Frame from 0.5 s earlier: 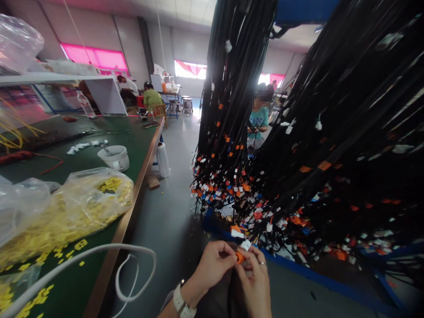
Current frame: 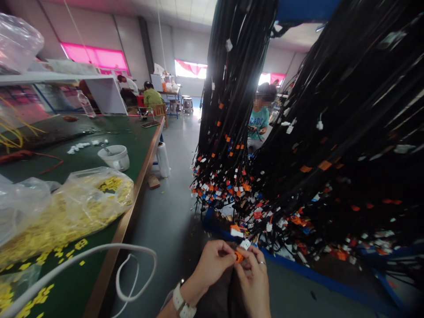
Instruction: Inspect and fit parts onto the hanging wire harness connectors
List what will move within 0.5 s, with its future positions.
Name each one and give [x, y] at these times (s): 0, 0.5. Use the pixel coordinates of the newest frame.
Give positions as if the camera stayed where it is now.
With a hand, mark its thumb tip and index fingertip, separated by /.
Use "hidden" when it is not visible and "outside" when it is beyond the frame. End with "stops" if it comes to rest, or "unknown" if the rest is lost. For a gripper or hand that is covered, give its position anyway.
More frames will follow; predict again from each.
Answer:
left hand: [236, 258]/[235, 259] [233, 249]/[229, 251]

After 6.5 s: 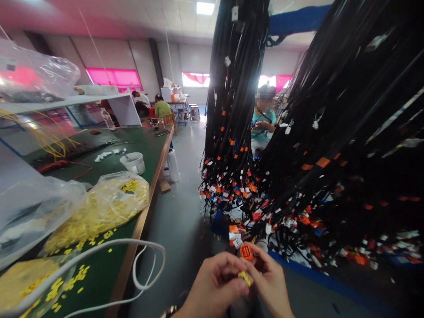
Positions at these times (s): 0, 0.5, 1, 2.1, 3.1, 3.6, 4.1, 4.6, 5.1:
black wire harness with orange and white connectors: [246, 252] [243, 244] [238, 243] [234, 245] [234, 245] [234, 245] [242, 243] [242, 255] [238, 249]
small yellow connector insert: [244, 278] [236, 246] [236, 244] [235, 247] [233, 248] [235, 247] [246, 255] [261, 265] [252, 250]
left hand: [251, 285]/[250, 274] [235, 245]/[236, 242] [234, 243]/[237, 242] [235, 245]/[241, 240] [239, 251]/[243, 240] [234, 243]/[242, 241] [234, 239]/[241, 241] [208, 221]/[223, 225] [217, 225]/[235, 230]
right hand: [243, 258]/[244, 244] [240, 248]/[244, 237] [235, 249]/[237, 237] [234, 252]/[233, 241] stops

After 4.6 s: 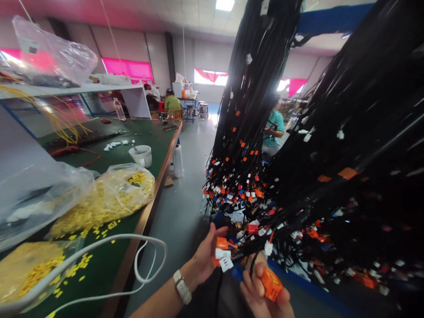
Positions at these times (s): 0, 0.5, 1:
black wire harness with orange and white connectors: [248, 265] [244, 258] [245, 257]
small yellow connector insert: [271, 281] [260, 262] [259, 259]
left hand: [214, 224]/[228, 229] [224, 230]/[241, 237] [228, 231]/[243, 235]
right hand: [284, 291]/[258, 273] [263, 269]/[255, 253] [262, 265]/[258, 247]

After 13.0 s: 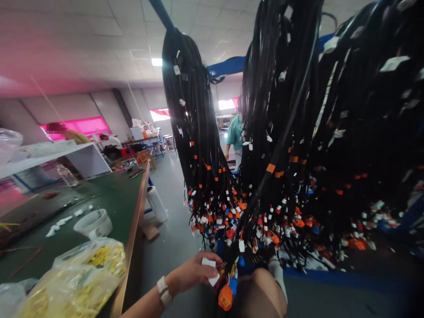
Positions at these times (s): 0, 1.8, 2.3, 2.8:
black wire harness with orange and white connectors: [229, 276] [269, 291] [270, 315] [252, 294]
left hand: [216, 275]/[219, 264] outside/[236, 266] outside/[260, 309] [221, 280]/[240, 298]

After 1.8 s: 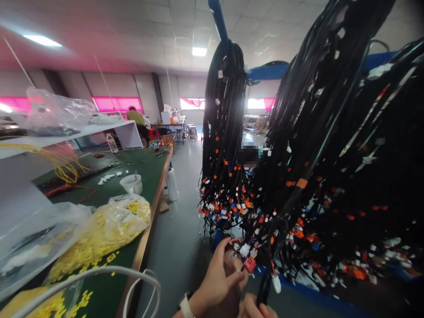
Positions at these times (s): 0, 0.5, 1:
black wire harness with orange and white connectors: [255, 265] [252, 273] [241, 263]
left hand: [244, 279]/[233, 242] [232, 275]/[246, 270] [220, 246]/[231, 263]

